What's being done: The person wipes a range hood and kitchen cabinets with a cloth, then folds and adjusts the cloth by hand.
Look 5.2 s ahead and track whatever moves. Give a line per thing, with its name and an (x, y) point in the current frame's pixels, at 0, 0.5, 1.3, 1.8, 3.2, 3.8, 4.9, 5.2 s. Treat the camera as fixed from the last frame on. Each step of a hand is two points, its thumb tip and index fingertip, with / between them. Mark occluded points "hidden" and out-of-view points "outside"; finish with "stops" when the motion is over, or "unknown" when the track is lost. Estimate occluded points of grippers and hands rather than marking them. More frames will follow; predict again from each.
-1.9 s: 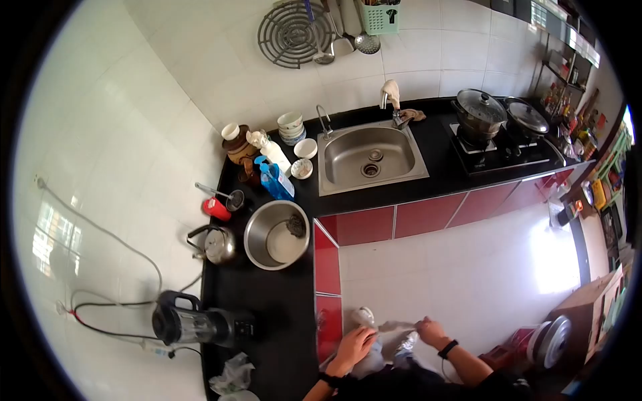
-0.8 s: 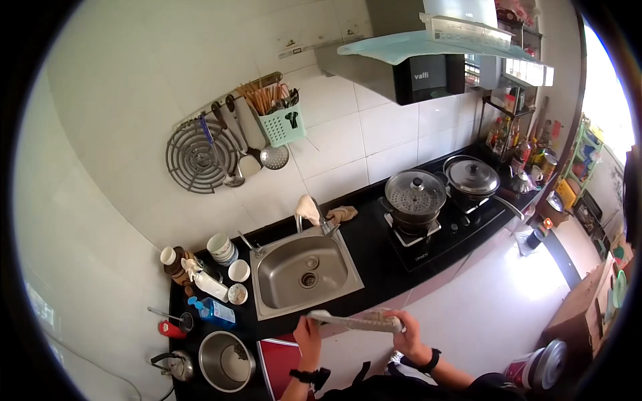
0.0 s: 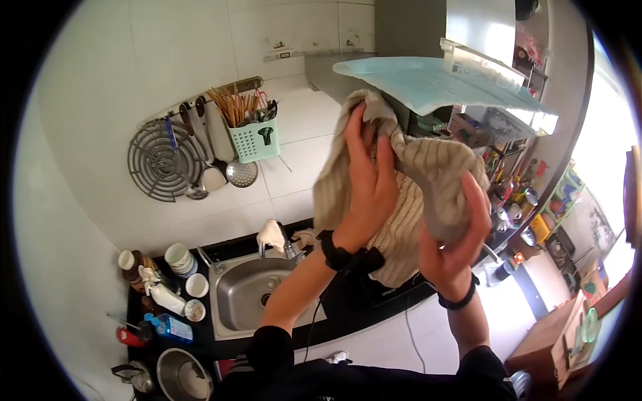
beige striped cloth: (406, 180) (372, 125) (439, 169) (414, 134) (360, 117) (380, 119) (364, 129) (345, 123)
left hand: (385, 141)/(353, 104) (364, 105)/(340, 76) (435, 209)/(415, 159) (392, 180)/(351, 138) (372, 102)/(340, 65) (397, 156)/(395, 115) (359, 137)/(352, 98) (354, 140)/(344, 106)
right hand: (429, 222)/(467, 179) (360, 170)/(394, 129) (467, 141)/(493, 114) (419, 160)/(452, 109) (325, 183)/(358, 123) (374, 192)/(412, 154) (380, 185)/(403, 169) (376, 167)/(395, 146)

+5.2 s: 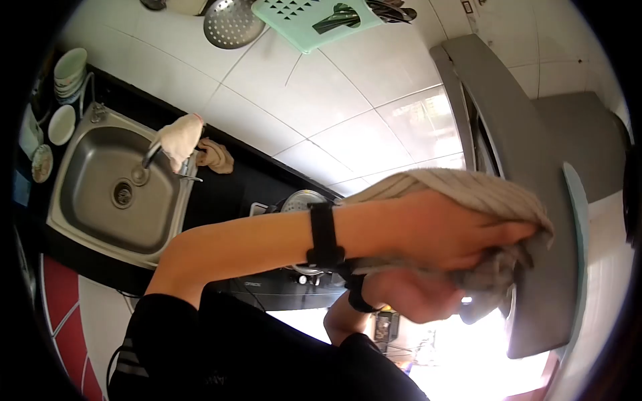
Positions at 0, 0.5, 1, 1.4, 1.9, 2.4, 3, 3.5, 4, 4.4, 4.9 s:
beige striped cloth: (481, 200) (465, 190) (472, 165) (475, 172) (459, 280) (430, 339) (455, 347) (447, 326) (362, 362) outside outside
left hand: (486, 254)/(531, 221) (475, 240)/(514, 232) (472, 208)/(506, 180) (468, 222)/(500, 172) (431, 325)/(473, 285) (393, 364)/(419, 370) (429, 346)/(464, 367) (432, 333)/(456, 339) (355, 358)/(355, 348) (281, 400)/(273, 392) outside
right hand: (454, 293)/(480, 285) (448, 264)/(471, 250) (453, 227)/(465, 206) (458, 249)/(478, 219) (446, 339)/(464, 293) (451, 353)/(466, 305) (455, 331)/(473, 318) (440, 337)/(455, 300) (366, 374)/(374, 359) outside outside

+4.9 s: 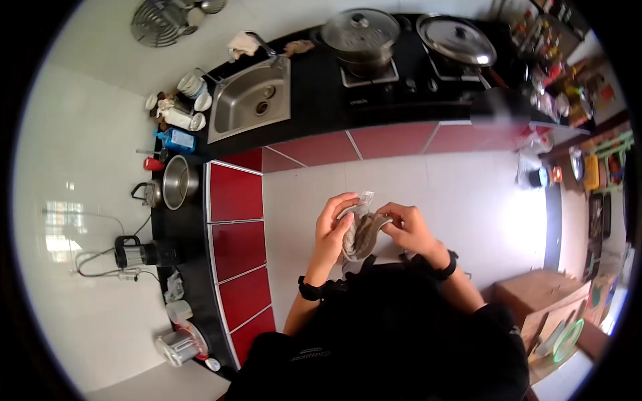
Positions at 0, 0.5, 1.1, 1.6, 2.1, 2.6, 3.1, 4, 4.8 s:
beige striped cloth: (362, 231) (424, 245) (416, 255) (384, 244) (378, 248) (363, 261) (344, 251) (320, 238) (303, 200)
left hand: (352, 214)/(353, 194) (407, 227)/(408, 216) (407, 244)/(409, 234) (357, 255)/(356, 240) (350, 257)/(350, 250) (334, 262)/(334, 260) (316, 302)/(317, 304) (279, 299)/(281, 301) (261, 263)/(262, 265)
right hand: (383, 227)/(379, 218) (443, 242)/(437, 232) (430, 246)/(430, 237) (408, 238)/(410, 233) (411, 244)/(410, 238) (366, 255)/(365, 251) (357, 270)/(377, 258) (325, 257)/(334, 255) (306, 223)/(313, 224)

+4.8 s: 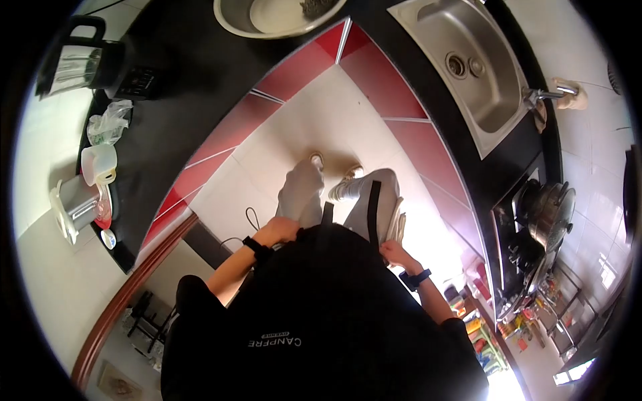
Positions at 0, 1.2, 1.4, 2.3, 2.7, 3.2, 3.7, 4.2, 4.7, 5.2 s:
beige striped cloth: (396, 224) (384, 143) (388, 149) (444, 157) (432, 137) (436, 148) (457, 189) (459, 193) (420, 113) (383, 59)
left hand: (291, 238)/(288, 235) (374, 148)/(380, 141) (378, 139)/(381, 134) (431, 161)/(441, 152) (427, 139)/(435, 131) (432, 154)/(441, 144) (451, 199)/(463, 202) (446, 191)/(461, 194) (411, 113)/(420, 105) (387, 67)/(386, 56)
right hand: (379, 251)/(382, 256) (397, 160)/(393, 149) (395, 168)/(395, 153) (438, 168)/(453, 171) (425, 148)/(444, 149) (428, 158)/(450, 161) (455, 196)/(470, 209) (453, 187)/(468, 202) (410, 126)/(427, 122) (377, 78)/(388, 63)

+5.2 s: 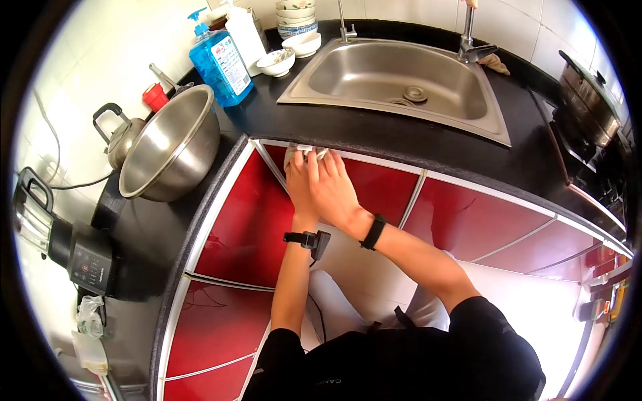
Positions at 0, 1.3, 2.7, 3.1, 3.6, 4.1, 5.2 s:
beige striped cloth: (306, 154) (320, 159) (399, 193) (392, 214) (389, 240) (409, 265) (441, 217)
left hand: (321, 163)/(308, 149) (350, 178)/(337, 163) (405, 206)/(380, 185) (370, 203)/(367, 198) (380, 229)/(376, 215) (385, 261)/(384, 257) (418, 203)/(418, 198)
right hand: (317, 182)/(310, 151) (326, 188)/(327, 161) (414, 215)/(429, 184) (426, 217)/(426, 211) (424, 245)/(419, 245) (434, 266)/(426, 262) (472, 225)/(465, 203)

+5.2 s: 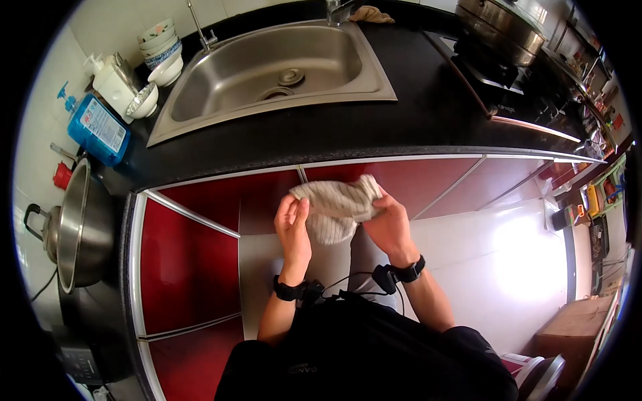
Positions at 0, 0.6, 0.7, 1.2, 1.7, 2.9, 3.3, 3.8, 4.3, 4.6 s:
beige striped cloth: (336, 206) (322, 187) (343, 185) (475, 180) (443, 180) (393, 185) (468, 177) (385, 198) (296, 208) (330, 203)
left hand: (304, 201)/(304, 194) (310, 194)/(303, 175) (329, 193)/(321, 174) (472, 202)/(467, 167) (447, 207)/(437, 171) (399, 207)/(388, 173) (459, 204)/(464, 172) (373, 215)/(369, 185) (296, 219)/(285, 197) (331, 214)/(320, 193)
right hand: (376, 201)/(360, 179) (345, 188)/(325, 169) (369, 186)/(347, 168) (491, 185)/(482, 169) (450, 188)/(448, 167) (400, 190)/(401, 170) (464, 187)/(479, 166) (359, 209)/(390, 179) (284, 243)/(300, 194) (320, 236)/(339, 190)

